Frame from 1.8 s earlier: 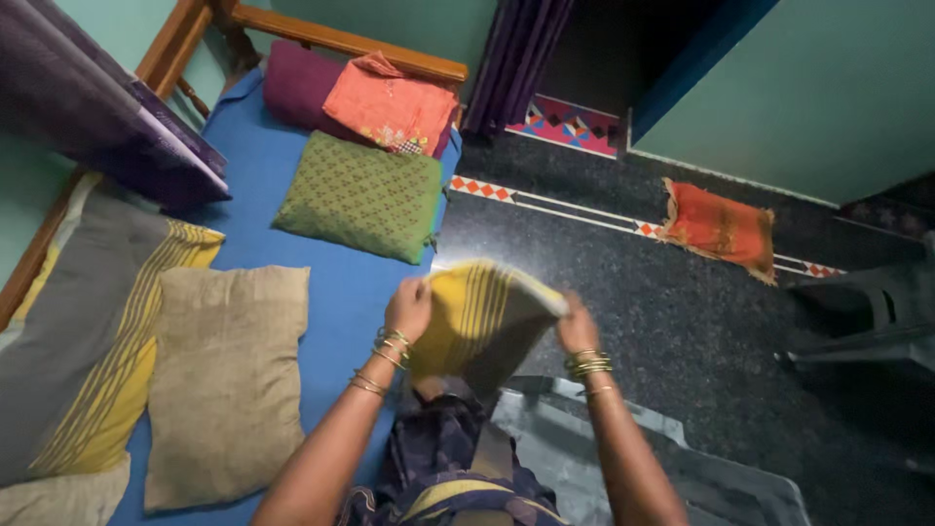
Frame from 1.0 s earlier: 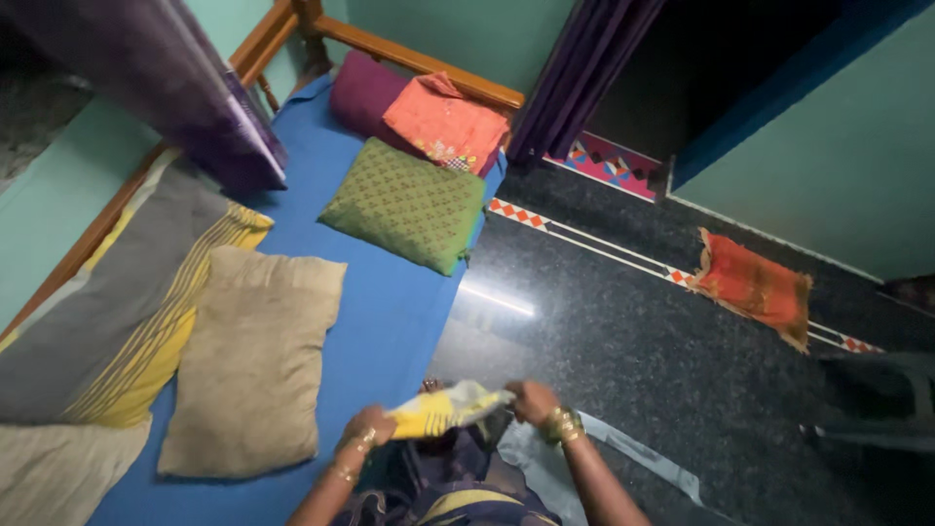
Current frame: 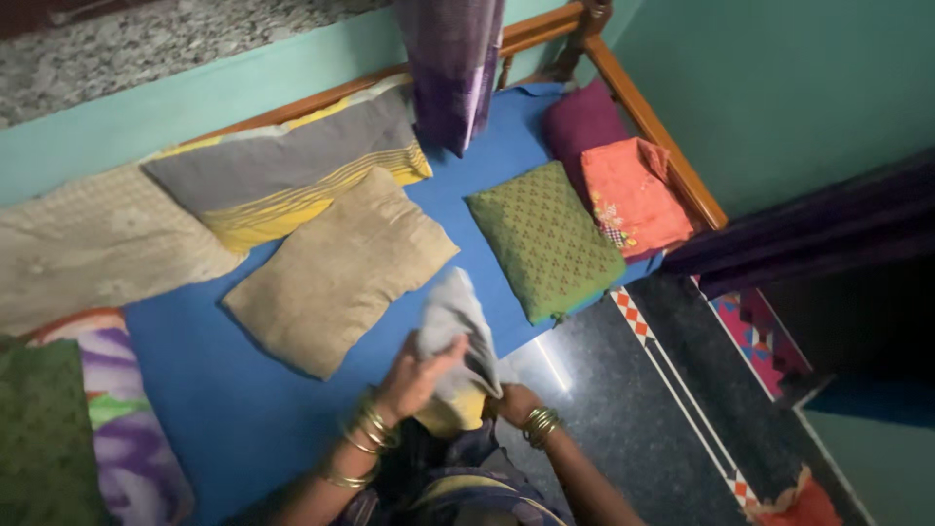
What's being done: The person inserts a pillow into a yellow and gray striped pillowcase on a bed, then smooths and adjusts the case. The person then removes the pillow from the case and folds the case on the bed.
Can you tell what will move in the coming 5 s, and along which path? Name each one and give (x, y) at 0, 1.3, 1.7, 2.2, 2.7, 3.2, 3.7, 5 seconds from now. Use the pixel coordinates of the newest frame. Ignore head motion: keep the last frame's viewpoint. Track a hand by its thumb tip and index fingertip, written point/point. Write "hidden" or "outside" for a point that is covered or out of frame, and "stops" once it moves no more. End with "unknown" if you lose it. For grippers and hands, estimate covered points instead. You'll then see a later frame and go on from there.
yellow and gray striped pillowcase: (456, 348) (561, 260) stops
plain beige pillow: (340, 270) (335, 268) (364, 309) (382, 361) (383, 373) (385, 367) (382, 372) (370, 364)
left hand: (448, 347)/(461, 335) (326, 349)/(323, 345) (303, 358)/(299, 346) (311, 387)/(295, 388) (292, 384)/(265, 397) (303, 378)/(277, 387) (322, 401)/(307, 388) (286, 400)/(266, 386)
right hand: (486, 401)/(488, 387) (422, 247)/(423, 248) (467, 261)/(467, 249) (488, 324)/(481, 333) (464, 315)/(474, 294) (303, 386)/(305, 348) (348, 346)/(338, 308) (305, 313)/(322, 304)

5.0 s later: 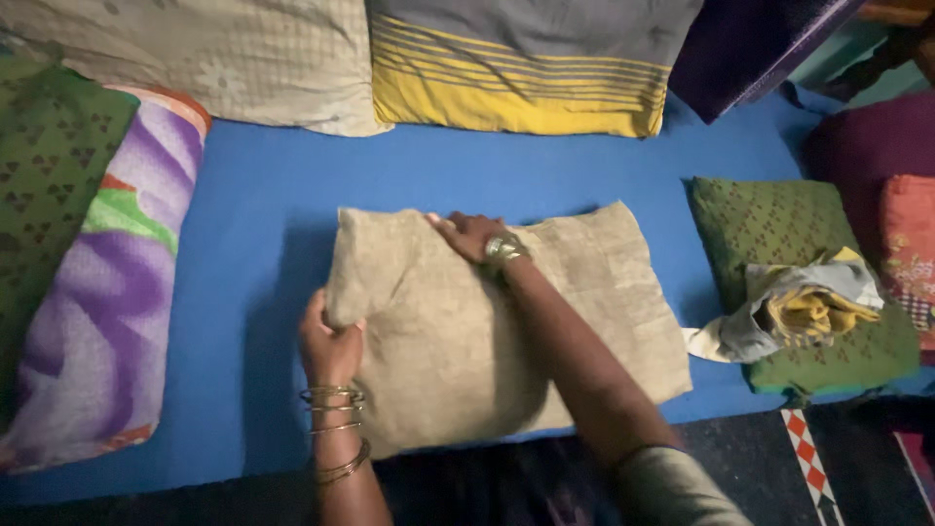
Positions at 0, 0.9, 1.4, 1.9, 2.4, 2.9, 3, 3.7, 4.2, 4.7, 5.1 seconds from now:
plain beige pillow: (500, 324) (504, 338) (512, 342) (502, 349) (467, 334) (452, 333) (453, 336) (432, 342) (428, 344) (453, 332) (444, 319)
left hand: (357, 321)/(340, 290) (401, 311)/(313, 308) (417, 337)/(391, 309) (402, 328)/(359, 311) (413, 279)/(327, 247) (471, 203)/(450, 192) (461, 178)/(415, 143) (572, 258)/(533, 201) (602, 239)/(568, 191) (386, 290)/(315, 279) (324, 332)/(290, 338)
right hand: (433, 219)/(449, 227) (511, 319)/(534, 271) (489, 336)/(509, 306) (479, 365)/(505, 311) (540, 331)/(560, 304) (571, 316)/(594, 300) (573, 317)/(595, 302) (585, 315)/(611, 306) (591, 314)/(609, 304) (573, 310)/(615, 296) (543, 314)/(585, 290)

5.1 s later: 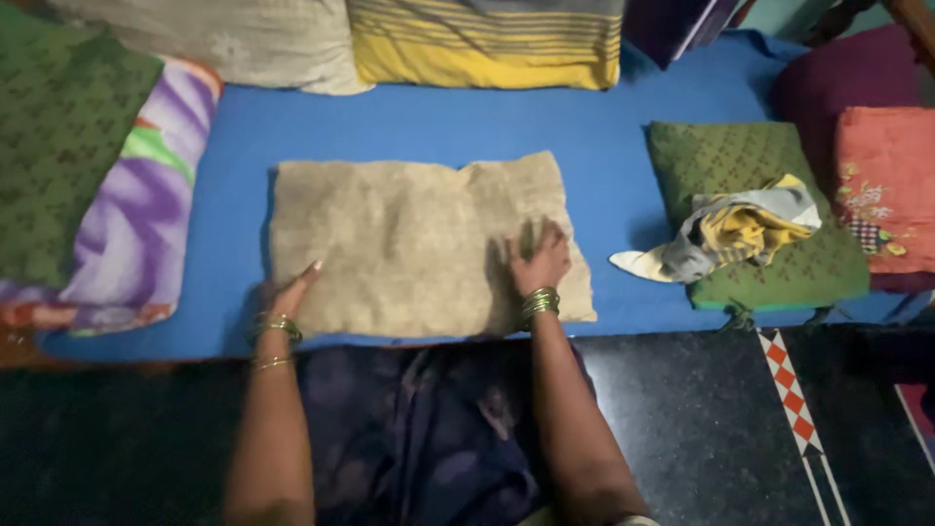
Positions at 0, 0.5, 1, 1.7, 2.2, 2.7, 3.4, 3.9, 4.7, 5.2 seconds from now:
plain beige pillow: (424, 248) (434, 242) (434, 256) (438, 240) (426, 268) (424, 259) (427, 283) (421, 264) (422, 273) (440, 271)
left hand: (321, 261)/(299, 276) (329, 275)/(289, 278) (376, 335)/(373, 280) (390, 317)/(387, 289) (510, 340)/(506, 285) (507, 318)/(504, 275) (539, 291)/(539, 248) (557, 227)/(541, 196) (566, 184)/(543, 170) (504, 203)/(480, 192)
right hand: (507, 238)/(546, 216) (418, 307)/(411, 274) (422, 337)/(433, 282) (487, 306)/(493, 267) (537, 340)/(544, 298) (534, 309)/(541, 276) (540, 283)/(576, 256) (540, 262)/(597, 235) (542, 215)/(593, 208) (545, 204)/(595, 204)

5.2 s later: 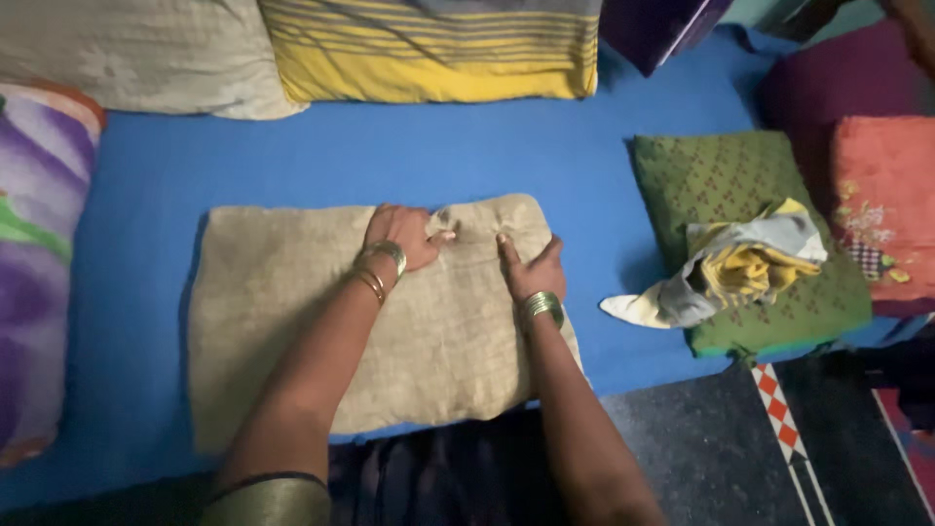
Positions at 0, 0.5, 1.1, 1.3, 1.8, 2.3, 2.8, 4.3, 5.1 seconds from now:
plain beige pillow: (380, 319) (389, 316) (387, 315) (395, 313) (388, 316) (383, 304) (383, 299) (389, 323) (387, 313)
left hand: (450, 234)/(422, 220) (387, 217)/(359, 201) (363, 207)/(334, 206) (297, 218)/(267, 208) (274, 204)/(265, 207) (285, 317)/(173, 324) (273, 319)/(205, 344) (271, 341)/(183, 353) (269, 339)/(229, 357)
right hand: (497, 236)/(553, 230) (501, 236)/(554, 236) (497, 232)/(550, 231) (497, 232)/(552, 233) (499, 234)/(552, 228) (425, 204)/(453, 197) (438, 178)/(457, 186) (368, 272)/(397, 242) (515, 263)/(547, 276)

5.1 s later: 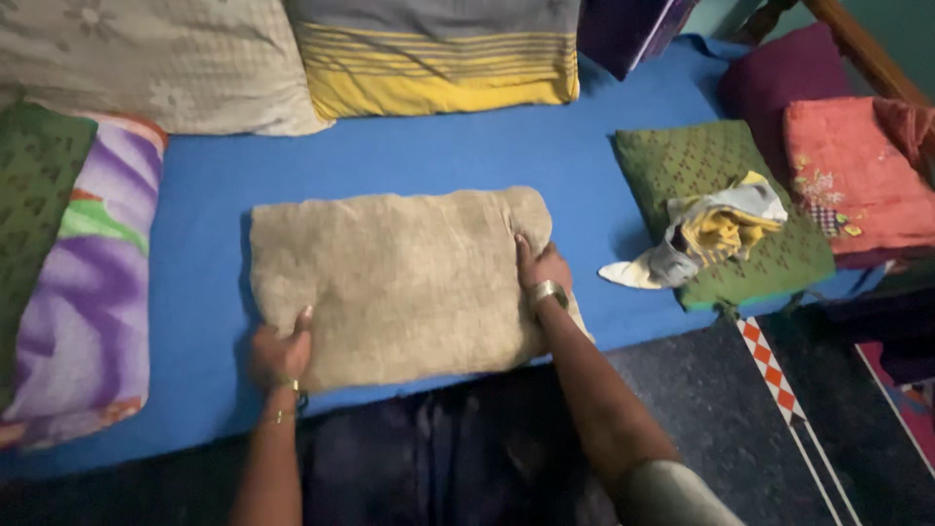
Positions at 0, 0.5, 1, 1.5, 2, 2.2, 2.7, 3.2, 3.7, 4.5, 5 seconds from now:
plain beige pillow: (409, 288) (418, 313) (419, 285) (431, 284) (418, 268) (413, 276) (420, 281) (414, 276) (410, 281) (415, 282) (418, 263)
left hand: (311, 314)/(276, 333) (304, 339)/(290, 320) (191, 329)/(213, 300) (347, 317)/(333, 319) (283, 309)/(234, 300) (364, 295)/(342, 262) (388, 248)/(370, 214) (360, 199)/(341, 183) (383, 203)/(368, 191) (451, 264)/(430, 227) (442, 237)/(417, 202)
right hand: (517, 238)/(546, 251) (545, 261)/(545, 260) (625, 278)/(620, 263) (564, 284)/(579, 282) (559, 282)/(589, 258) (501, 256)/(509, 235) (423, 277)/(437, 238) (491, 198)/(553, 179) (498, 182)/(531, 183) (507, 231)/(528, 208) (500, 248)/(523, 222)

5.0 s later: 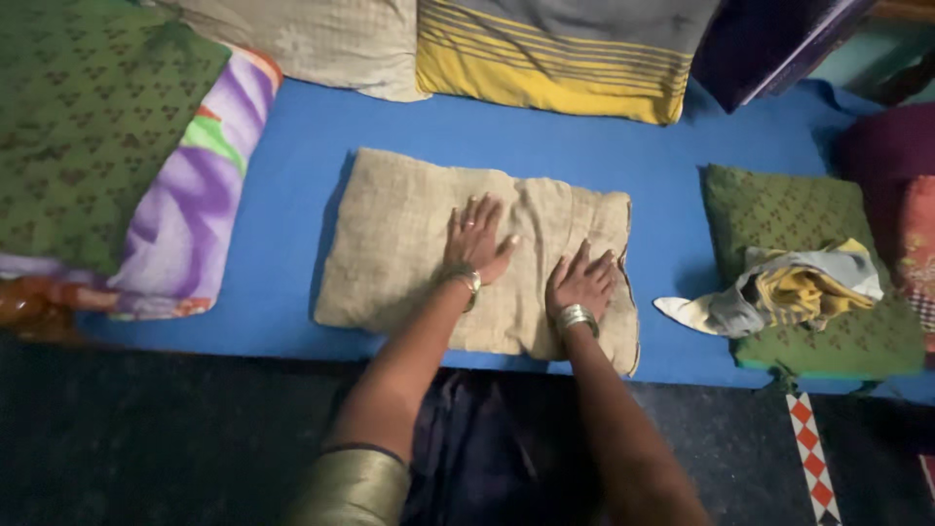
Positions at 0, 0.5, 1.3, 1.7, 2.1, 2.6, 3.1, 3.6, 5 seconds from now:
plain beige pillow: (479, 257) (469, 262) (469, 272) (471, 282) (465, 277) (474, 280) (480, 259) (463, 277) (448, 291)
left hand: (509, 238)/(492, 199) (376, 266)/(306, 274) (398, 238)/(329, 233) (391, 234)/(335, 222) (414, 198)/(351, 167) (384, 178)/(354, 165) (375, 267)/(343, 259) (368, 262)/(329, 239) (428, 256)/(426, 251)
right hand: (563, 261)/(591, 241) (564, 293)/(629, 299) (563, 258)/(613, 259) (577, 238)/(616, 249) (562, 197)/(615, 189) (580, 201)/(624, 199) (549, 259)/(586, 236) (441, 317)/(456, 272) (579, 190)/(615, 165)

